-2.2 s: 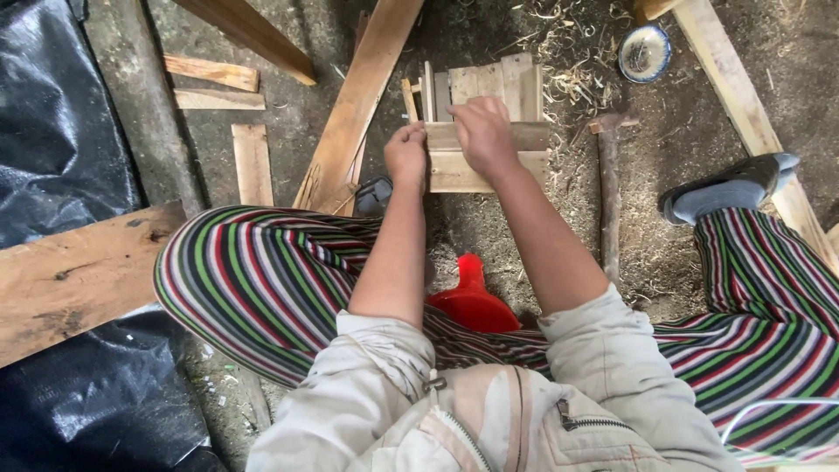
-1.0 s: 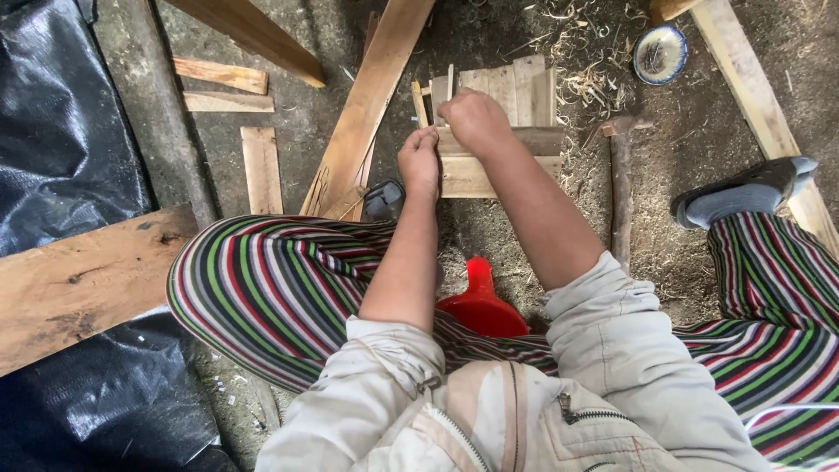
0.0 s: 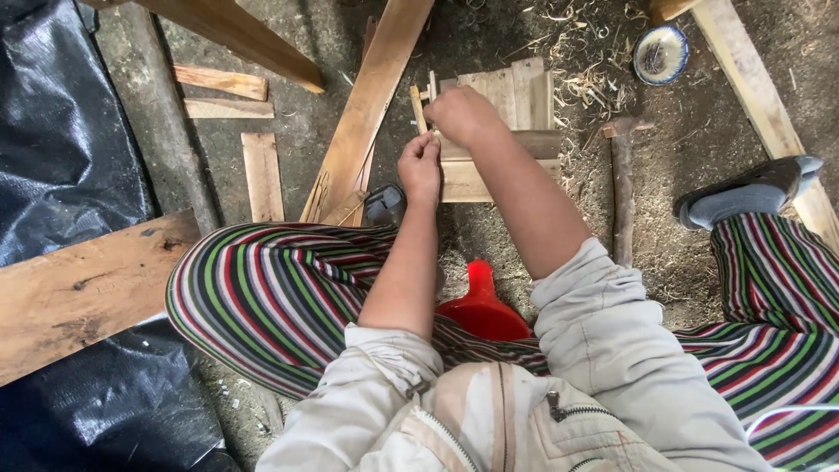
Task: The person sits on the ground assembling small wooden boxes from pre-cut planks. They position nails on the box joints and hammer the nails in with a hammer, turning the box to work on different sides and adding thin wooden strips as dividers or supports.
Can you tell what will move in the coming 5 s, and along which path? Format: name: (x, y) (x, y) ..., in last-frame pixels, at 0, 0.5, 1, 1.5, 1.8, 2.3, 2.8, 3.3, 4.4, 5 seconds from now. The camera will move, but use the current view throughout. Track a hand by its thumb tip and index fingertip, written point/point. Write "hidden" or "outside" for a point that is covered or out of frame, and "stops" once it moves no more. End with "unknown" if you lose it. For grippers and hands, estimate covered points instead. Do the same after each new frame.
right hand: (453, 131)/(449, 126) (434, 80)/(439, 110) (603, 149)/(603, 140) (550, 147)/(552, 128) (549, 148)/(550, 131) (550, 152)/(549, 133) (549, 149)/(549, 130) (504, 135)/(496, 122) (456, 128)/(450, 124) (660, 109)/(667, 98)

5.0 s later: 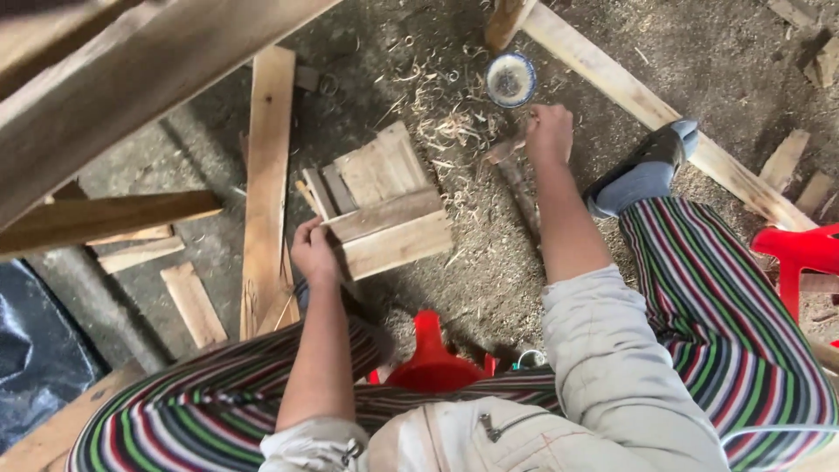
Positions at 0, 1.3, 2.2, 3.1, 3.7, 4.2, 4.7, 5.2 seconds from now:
small metal nails: hidden hidden (517, 81) (490, 120) (364, 230) (344, 244) (318, 231) (321, 240)
right hand: (530, 122)/(532, 111) (503, 90)/(500, 85) (526, 71)/(525, 64) (501, 111)/(495, 101) (371, 232)/(360, 232) (349, 248)/(347, 242) (322, 235)/(311, 234) (321, 236)/(313, 238)

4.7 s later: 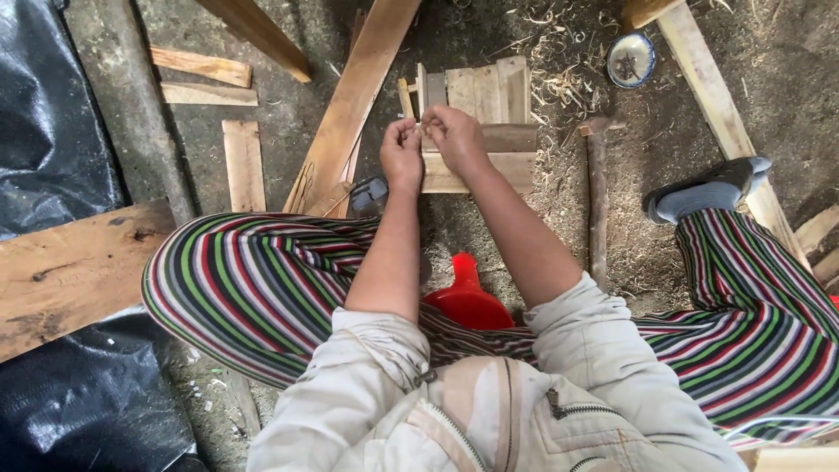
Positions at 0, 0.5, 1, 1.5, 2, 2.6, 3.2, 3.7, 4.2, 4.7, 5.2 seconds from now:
wooden-handled hammer: (598, 173) (598, 173) (598, 173) (600, 168) (609, 163) (500, 147) (463, 153) (468, 152) (469, 150) (471, 153) (603, 145)
small metal nails: (421, 127) (420, 137) (418, 139) (412, 141) (410, 142) (413, 140) (415, 138) (415, 139) (416, 137) (418, 139) hidden
left hand: (418, 133)/(414, 122) (421, 145)/(420, 134) (422, 140)/(420, 139) stops
right hand: (429, 130)/(421, 124) (427, 131)/(421, 128) (426, 131)/(420, 133) (596, 184)/(618, 187) (591, 190)/(608, 188) (480, 177)/(495, 163) (453, 179)/(471, 168) (458, 175)/(477, 163) (456, 174)/(476, 165) (453, 175)/(473, 166) (566, 162)/(592, 151)

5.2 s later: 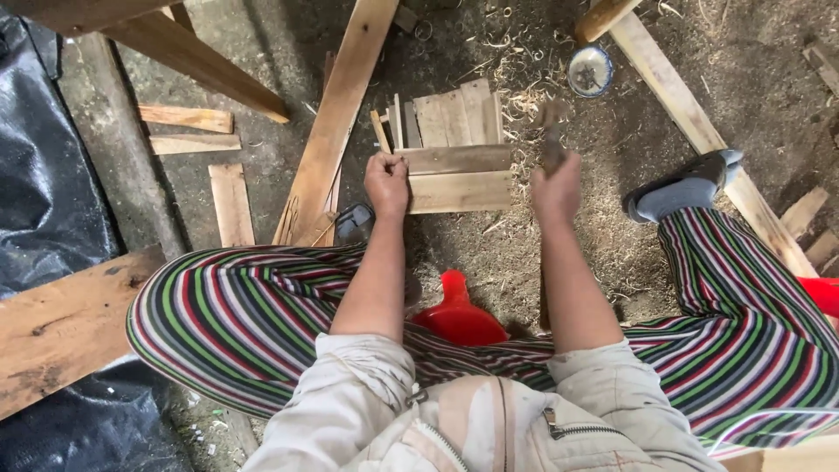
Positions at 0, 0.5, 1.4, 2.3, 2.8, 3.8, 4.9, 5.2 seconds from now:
partly nailed wooden plank frame: (458, 172) (457, 173) (477, 166) (579, 187) (544, 192) (541, 199) stops
slatted wooden box: (440, 121) (440, 121) (440, 121) (440, 121) (440, 121) (454, 139) (453, 50) (453, 50)
wooden-handled hammer: (552, 153) (583, 201) (633, 205) stops
left hand: (404, 162)/(399, 165) (402, 162)/(393, 161) (423, 144)/(418, 145) (532, 171)/(531, 167) (497, 175)/(494, 173) (483, 205)/(476, 209) (502, 191)/(495, 183) (496, 190)/(489, 180)
right hand: (533, 172)/(556, 160) (543, 165)/(563, 159) (512, 170)/(523, 155) (616, 187)/(622, 179) (574, 188)/(578, 185) (579, 197)/(587, 194) (581, 197)/(594, 194) (563, 153)/(569, 130)

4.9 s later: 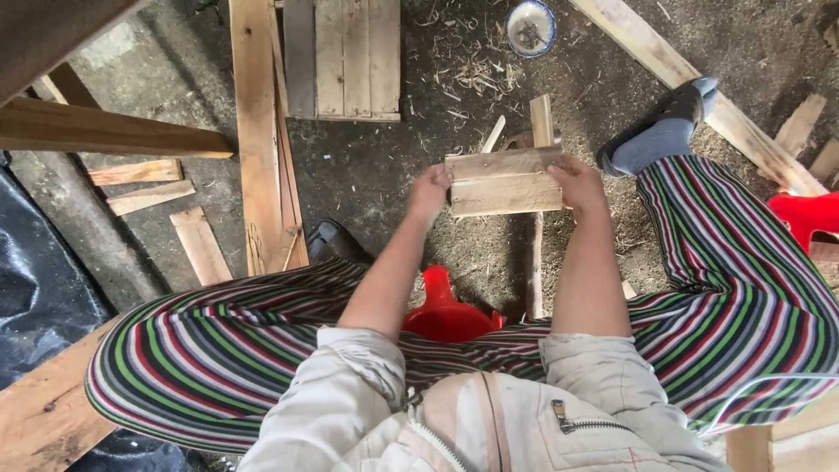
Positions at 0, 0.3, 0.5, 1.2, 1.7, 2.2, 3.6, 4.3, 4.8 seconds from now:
partly nailed wooden plank frame: (506, 177) (501, 176) (504, 177) (497, 174) (497, 170) (499, 173) (468, 189) (448, 194) (460, 195)
left hand: (459, 178)/(453, 170) (454, 178)/(447, 168) (457, 179)/(454, 173) (440, 181)/(443, 180) (437, 178)/(439, 174) (451, 143)/(445, 101) (424, 146)/(422, 134) (407, 156)/(408, 146) (391, 160)/(384, 153)
right hand: (542, 167)/(558, 159) (510, 126)/(511, 100) (488, 129)/(493, 115) (462, 144)/(460, 121) (456, 145)/(456, 115) (473, 143)/(459, 120) (426, 156)/(430, 145) (455, 152)/(463, 146) (486, 150)/(490, 149)

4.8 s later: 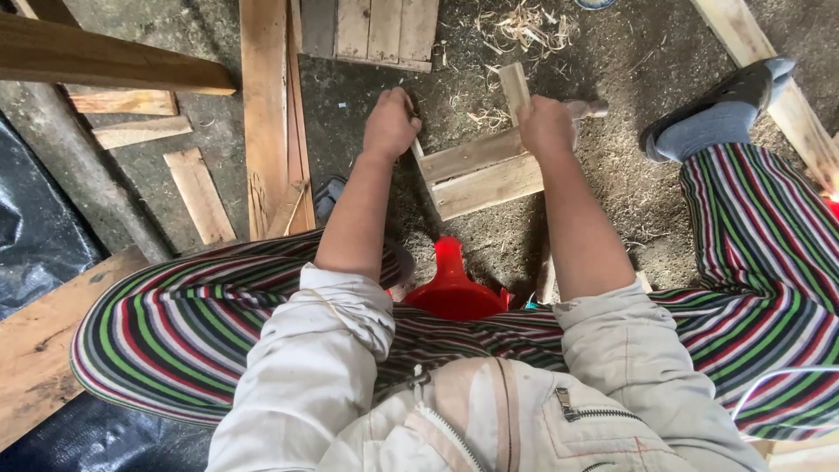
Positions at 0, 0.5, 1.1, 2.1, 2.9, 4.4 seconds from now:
wooden-handled hammer: (574, 134) (574, 134) (574, 134) (574, 134) (574, 134) (568, 150)
left hand: (415, 120)/(408, 111) (410, 112)/(410, 106) (414, 165)/(417, 163) (420, 159)/(420, 158) (428, 177)/(425, 165) (427, 172)/(428, 172)
right hand: (521, 119)/(525, 118) (514, 109)/(519, 120) (466, 116)/(465, 108) (430, 166)/(434, 168) (427, 177)/(429, 175) (548, 165)/(579, 158)

